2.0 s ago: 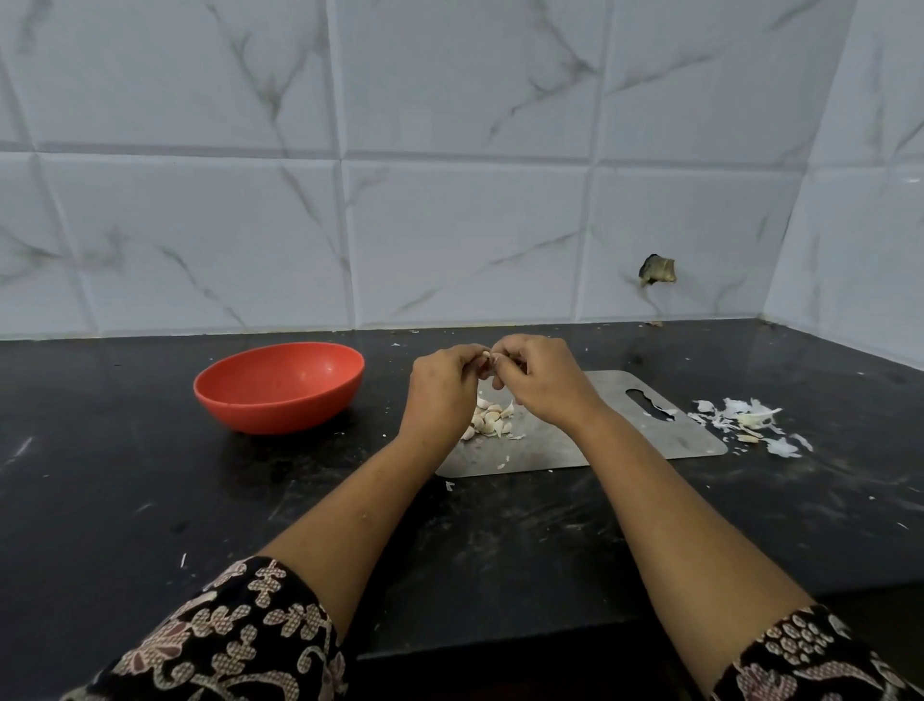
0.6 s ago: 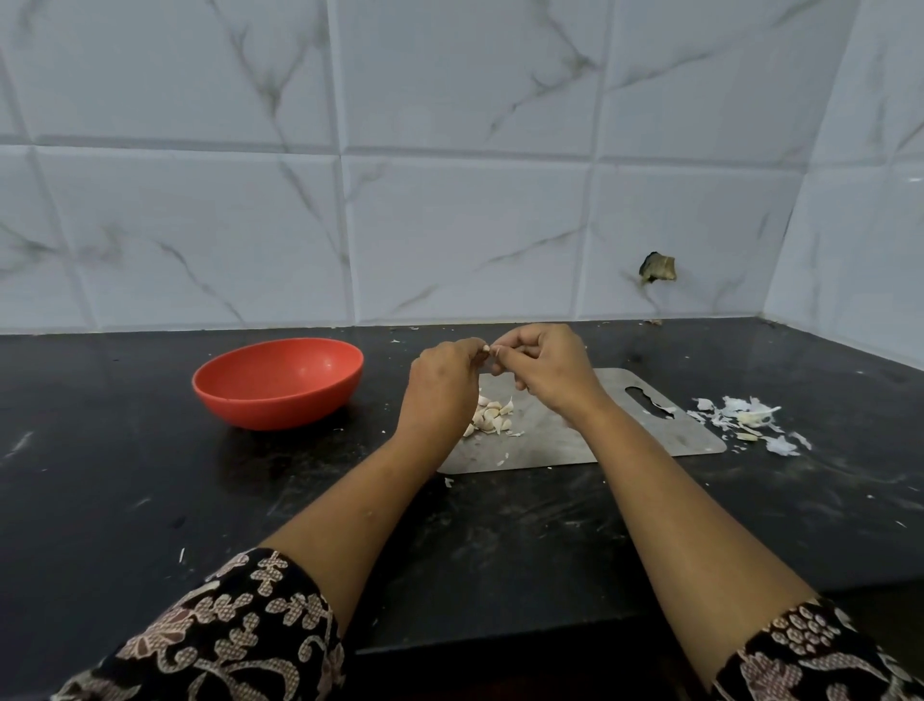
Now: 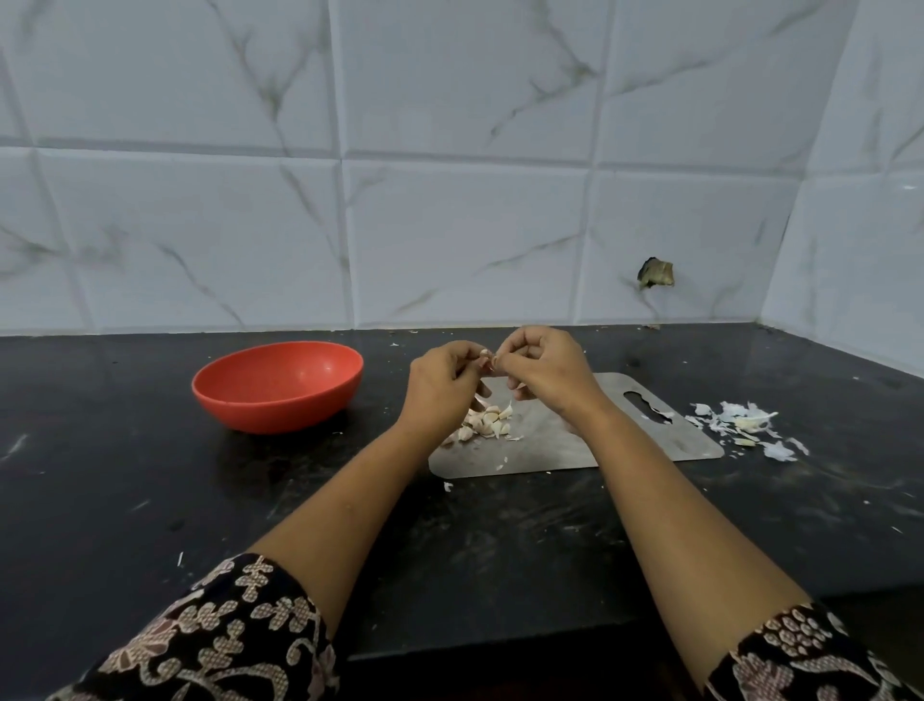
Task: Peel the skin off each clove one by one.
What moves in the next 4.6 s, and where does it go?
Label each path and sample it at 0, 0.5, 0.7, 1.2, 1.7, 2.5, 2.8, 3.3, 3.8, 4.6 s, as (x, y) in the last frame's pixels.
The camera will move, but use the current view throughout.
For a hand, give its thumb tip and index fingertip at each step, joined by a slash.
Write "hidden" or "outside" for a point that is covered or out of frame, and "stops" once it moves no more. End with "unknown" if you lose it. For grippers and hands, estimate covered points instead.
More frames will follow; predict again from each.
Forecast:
left hand: (480, 361)/(492, 362) (484, 359)/(497, 380) (478, 360)/(486, 383) (475, 361)/(483, 389) (475, 362)/(472, 393) (474, 363)/(474, 388) (472, 362)/(475, 384) (471, 363)/(471, 386) (471, 362)/(471, 387) (465, 339)/(469, 372)
right hand: (499, 359)/(496, 362) (492, 353)/(481, 350) (498, 355)/(482, 354) (496, 360)/(477, 365) (490, 363)/(479, 369) (501, 362)/(486, 369) (500, 357)/(487, 358) (492, 363)/(485, 371) (486, 364)/(478, 363) (485, 354)/(475, 360)

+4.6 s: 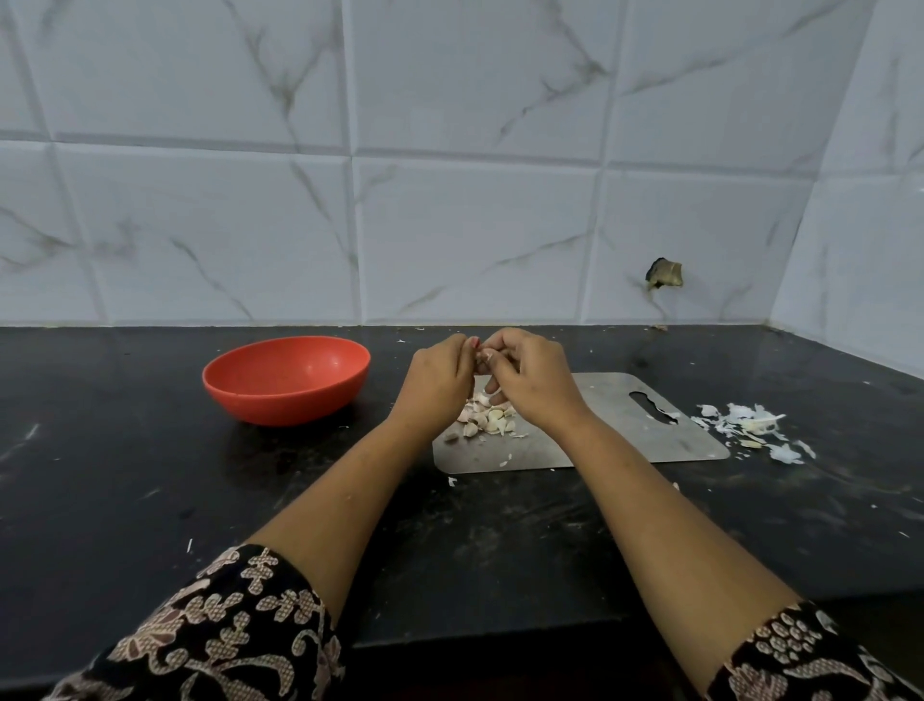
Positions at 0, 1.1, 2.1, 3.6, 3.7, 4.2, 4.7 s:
left hand: (471, 335)/(475, 368) (474, 340)/(471, 353) (463, 346)/(476, 346) (481, 357)/(492, 352) (490, 345)/(496, 345) (471, 340)/(480, 343) (479, 343)/(491, 341)
right hand: (491, 350)/(481, 357) (489, 356)/(484, 367) (513, 366)/(505, 384) (498, 347)/(494, 358) (496, 343)/(493, 354) (507, 349)/(494, 357) (493, 350)/(482, 355)

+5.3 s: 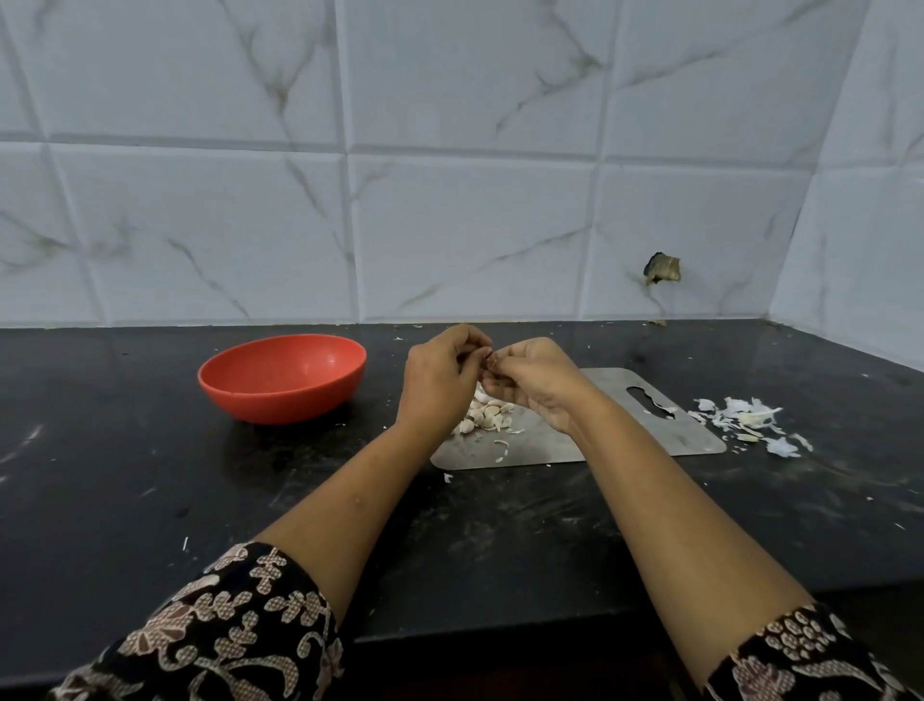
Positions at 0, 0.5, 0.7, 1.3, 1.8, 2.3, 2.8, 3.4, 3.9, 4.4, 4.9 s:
left hand: (479, 353)/(490, 348) (486, 360)/(497, 352) (482, 356)/(495, 356) (479, 360)/(476, 351) (489, 369)/(465, 339) (481, 373)/(453, 340) (481, 371)/(453, 337) (489, 369)/(483, 361) (486, 373)/(461, 334) (490, 366)/(471, 345) (484, 368)/(461, 346)
right hand: (486, 363)/(476, 371) (496, 370)/(489, 382) (490, 364)/(486, 379) (557, 379)/(531, 395) (492, 362)/(480, 365) (494, 361)/(482, 370) (492, 361)/(488, 370) (522, 367)/(512, 378) (483, 364)/(472, 359) (495, 354)/(488, 358) (495, 353)/(489, 359)

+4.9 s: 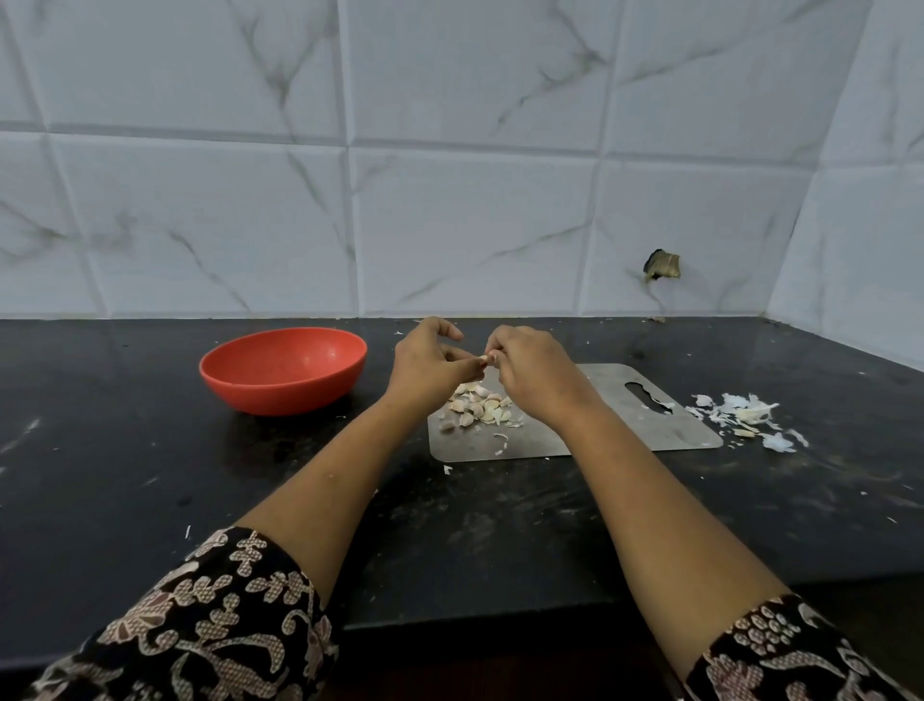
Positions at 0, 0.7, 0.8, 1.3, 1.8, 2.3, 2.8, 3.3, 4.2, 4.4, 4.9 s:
small garlic clove: (487, 358) (489, 350) (487, 348) (473, 340) (487, 354) (486, 349) (485, 346) (491, 347) (488, 346) (482, 335) (488, 339)
left hand: (484, 362)/(461, 339) (482, 357)/(494, 342) (480, 354)/(495, 340) (475, 344)/(482, 341) (484, 355)/(493, 355) (481, 352)/(489, 354) (479, 349)/(488, 352) (486, 353)/(500, 351) (474, 346)/(489, 351) (470, 338)/(485, 341) (483, 343)/(495, 345)
right hand: (495, 347)/(489, 353) (505, 346)/(490, 354) (505, 346)/(489, 352) (504, 365)/(495, 374) (488, 353)/(490, 349) (493, 351)/(492, 344) (494, 350)/(495, 329) (487, 352)/(497, 345) (495, 342)/(493, 352) (492, 341)/(491, 351) (492, 342)/(487, 335)

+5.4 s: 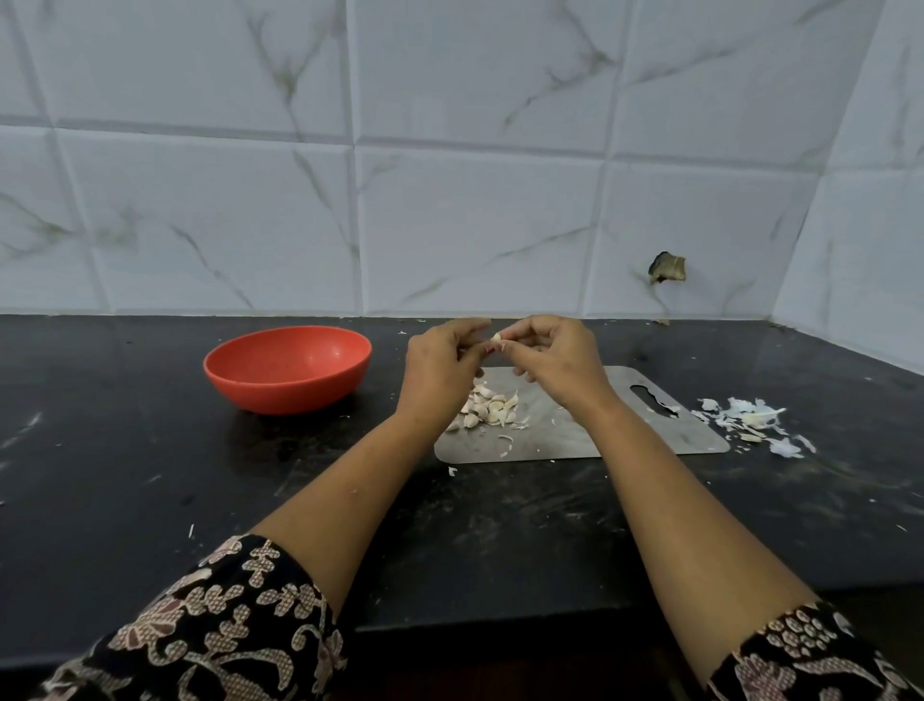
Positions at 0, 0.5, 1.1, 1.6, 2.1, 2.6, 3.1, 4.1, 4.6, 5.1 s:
left hand: (485, 343)/(490, 326) (484, 343)/(498, 329) (488, 349)/(497, 338) (495, 340)/(495, 338) (484, 337)/(495, 331) (490, 348)/(499, 340) stops

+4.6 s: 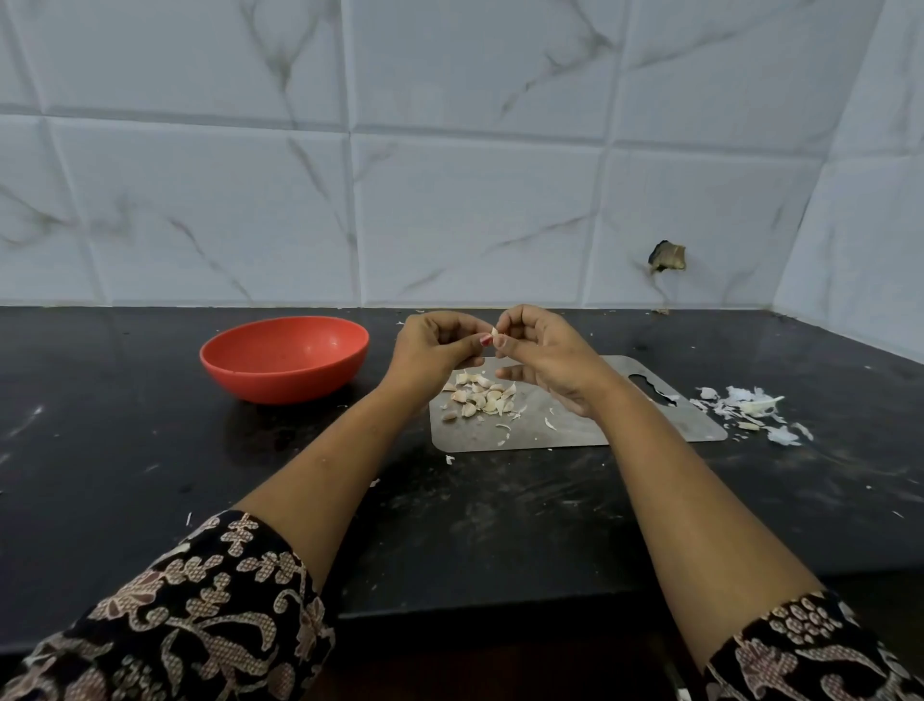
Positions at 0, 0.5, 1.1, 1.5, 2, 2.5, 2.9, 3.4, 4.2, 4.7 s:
small garlic clove: (492, 334) (493, 335) (496, 330) (484, 326) (484, 329) (493, 336) (412, 330) hidden hidden hidden
scrap of white garlic skin: hidden hidden hidden hidden hidden (477, 497) (477, 497) (477, 497) (477, 497) (510, 433)
left hand: (486, 339)/(493, 333) (487, 339)/(496, 331) (489, 334)/(501, 321) (480, 325)/(489, 321) (481, 323)/(488, 327) (469, 328)/(477, 337) (297, 313)/(305, 324) (266, 326)/(277, 328) (445, 389)/(447, 389) (456, 401)/(460, 400)
right hand: (490, 338)/(492, 337) (489, 341)/(493, 334) (492, 335)/(503, 318) (490, 338)/(505, 316) (517, 353)/(503, 353) (494, 339)/(488, 329) (414, 330)/(409, 324) (334, 356)/(317, 363) (485, 515)/(463, 497) (507, 443)/(506, 442)

